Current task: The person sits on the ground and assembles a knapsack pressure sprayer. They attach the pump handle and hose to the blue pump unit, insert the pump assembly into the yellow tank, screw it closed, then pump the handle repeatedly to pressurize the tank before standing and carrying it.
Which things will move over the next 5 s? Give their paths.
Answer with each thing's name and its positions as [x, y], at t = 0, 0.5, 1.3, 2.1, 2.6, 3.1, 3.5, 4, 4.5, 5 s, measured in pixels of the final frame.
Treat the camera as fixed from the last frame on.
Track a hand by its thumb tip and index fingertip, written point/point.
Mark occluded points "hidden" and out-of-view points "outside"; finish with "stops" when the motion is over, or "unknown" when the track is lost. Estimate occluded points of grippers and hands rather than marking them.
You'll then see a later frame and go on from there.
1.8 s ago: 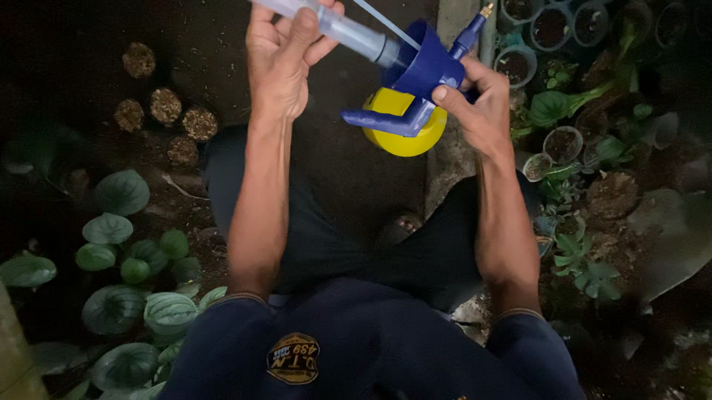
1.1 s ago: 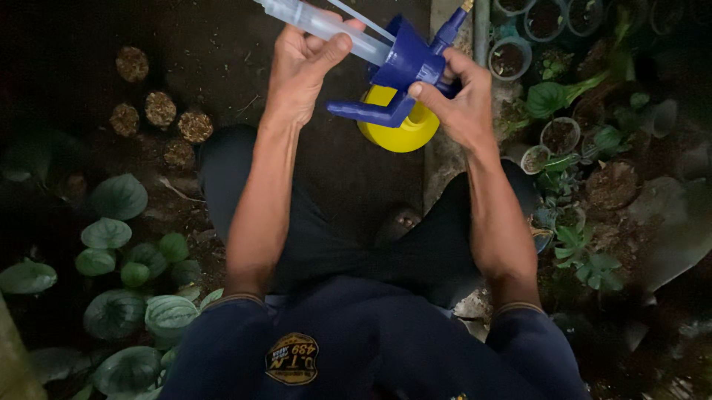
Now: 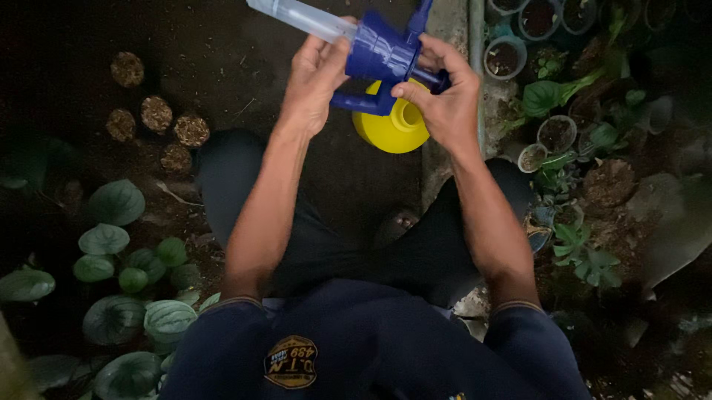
blue sprayer pump head with clear barrel and tube: [380, 52] [388, 55] [386, 55] [390, 52] [377, 48] [380, 51] [408, 73] [460, 111] [451, 132] [449, 134]
left hand: [346, 43]/[351, 19] [355, 61]/[354, 25] [352, 56]/[365, 39] [359, 60]/[351, 16] [330, 27]/[333, 7] [343, 34]/[333, 9] [401, 92]/[381, 69] [447, 157]/[453, 119] [436, 179]/[410, 104] [435, 179]/[396, 105]
right hand: [391, 91]/[421, 38] [392, 98]/[426, 38] [404, 91]/[425, 40] [403, 86]/[420, 41] [394, 79]/[416, 35] [399, 80]/[413, 36] [438, 99]/[426, 51] [487, 137]/[475, 72] [486, 160]/[494, 83] [487, 169]/[502, 91]

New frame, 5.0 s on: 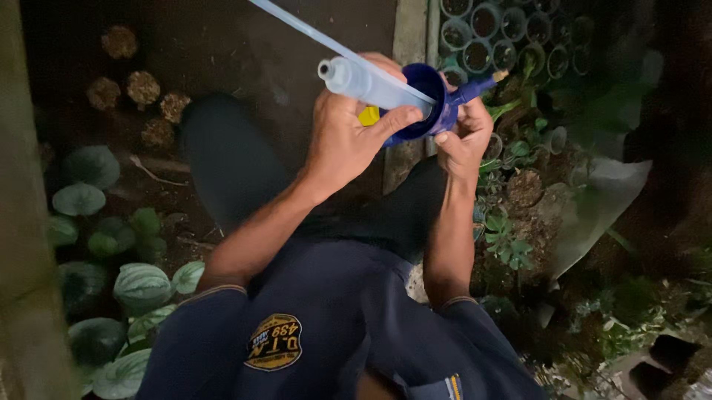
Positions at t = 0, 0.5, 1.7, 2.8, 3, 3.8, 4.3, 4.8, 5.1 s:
blue sprayer pump head with clear barrel and tube: [421, 102] [424, 90] [438, 102] [440, 108] [444, 107] [438, 109] [445, 107] [442, 110] [446, 113]
left hand: [416, 116]/[400, 70] [413, 82]/[406, 45] [401, 83]/[388, 41] [405, 81]/[399, 52] [401, 82]/[400, 57] [408, 92]/[400, 54] [400, 85]/[409, 63] [401, 84]/[401, 61] [406, 89]/[399, 46]
right hand: [440, 133]/[450, 89] [442, 120]/[456, 82] [442, 132]/[464, 104] [443, 139]/[469, 110] [444, 139]/[468, 111] [444, 138]/[466, 111] [451, 136]/[468, 107] [446, 140]/[468, 111] [448, 143]/[470, 115]

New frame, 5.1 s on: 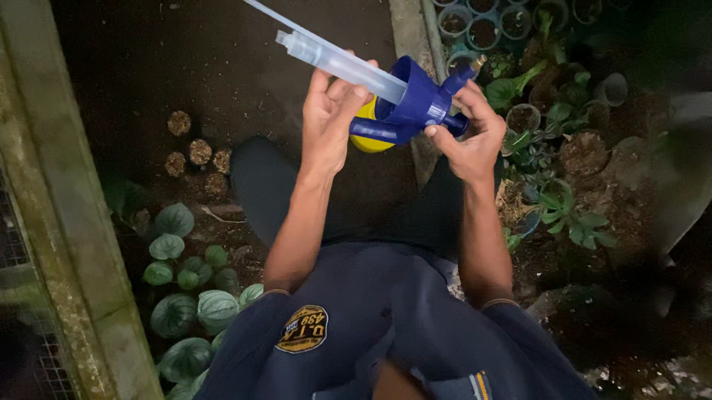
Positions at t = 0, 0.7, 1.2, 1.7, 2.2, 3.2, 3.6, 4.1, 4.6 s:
blue sprayer pump head with clear barrel and tube: [414, 98] [413, 98] [406, 100] [408, 101] [407, 98] [402, 108] [400, 105] [405, 106] [410, 105]
left hand: [362, 88]/[348, 52] [359, 88]/[344, 56] [354, 77]/[341, 50] [356, 82]/[348, 57] [359, 85]/[355, 61] [365, 87]/[360, 70] [363, 84]/[357, 72] [373, 97]/[360, 69] [395, 117]/[360, 70]
right hand: [429, 126]/[445, 92] [429, 127]/[446, 94] [425, 126]/[441, 96] [425, 128]/[440, 99] [428, 127]/[446, 95] [409, 145]/[436, 108] [409, 144]/[443, 99] [417, 139]/[439, 102] [414, 147]/[443, 100]

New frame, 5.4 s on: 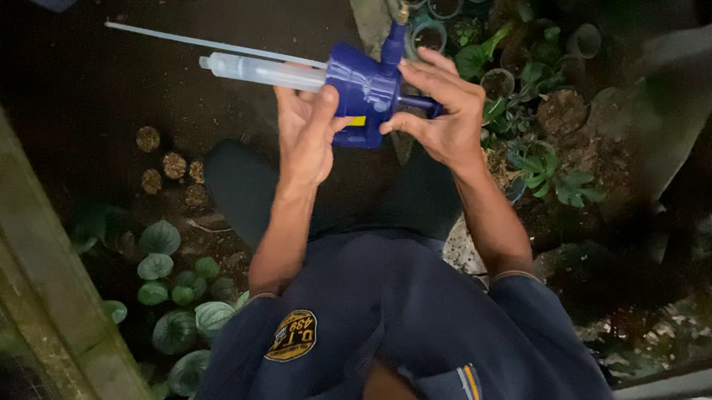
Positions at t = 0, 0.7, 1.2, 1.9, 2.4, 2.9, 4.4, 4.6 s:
blue sprayer pump head with clear barrel and tube: [356, 84] [354, 81] [355, 76] [350, 67] [334, 62] [331, 75] [313, 99] [316, 103]
left hand: [326, 88]/[307, 56] [321, 74]/[327, 57] [321, 77]/[315, 50] [327, 67]/[300, 30] [301, 59]/[278, 17] [325, 77]/[285, 34] [306, 93]/[294, 43] [313, 96]/[291, 44]
right hand: [380, 131]/[400, 67] [394, 101]/[403, 61] [386, 106]/[401, 55] [358, 108]/[393, 58] [358, 101]/[377, 62] [356, 125]/[373, 71] [338, 130]/[346, 109] [332, 139]/[346, 72]

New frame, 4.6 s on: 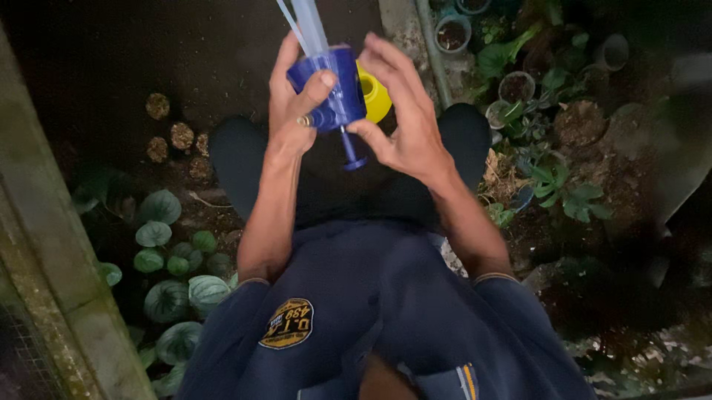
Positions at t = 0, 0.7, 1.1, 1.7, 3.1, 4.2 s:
blue sprayer pump head with clear barrel and tube: [329, 86] [364, 75] [372, 64] [363, 150] [357, 165] [356, 163]
left hand: [328, 78]/[311, 23] [330, 51]/[323, 1] [368, 128]/[337, 20] [337, 187]/[343, 120] [331, 196]/[335, 139] [337, 193]/[337, 138]
right hand: [343, 124]/[364, 56] [373, 131]/[408, 40] [379, 124]/[421, 27] [415, 178]/[400, 103] [393, 102]/[350, 84] [377, 114]/[346, 96]

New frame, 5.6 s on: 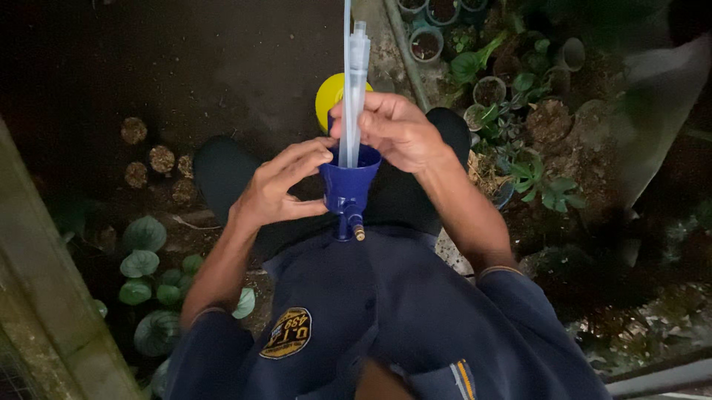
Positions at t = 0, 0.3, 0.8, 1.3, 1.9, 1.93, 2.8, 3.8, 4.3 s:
blue sprayer pump head with clear barrel and tube: [349, 177] [349, 178] [348, 180] [349, 186] [345, 181] [346, 182] [289, 169] [246, 125] [235, 131]
left hand: [332, 203]/[330, 154] [333, 206]/[330, 151] [333, 208]/[327, 152] [333, 211]/[329, 153] [333, 208]/[331, 144] [334, 207]/[331, 144] [265, 200]/[265, 136] [210, 133]/[226, 116] [191, 146]/[202, 120]
right hand: [362, 118]/[337, 110] [372, 122]/[344, 115] [362, 120]/[341, 111] [366, 125]/[340, 120] [369, 117]/[343, 111] [366, 116]/[342, 111] [439, 108]/[415, 117] [433, 135]/[418, 139] [427, 133]/[415, 136]

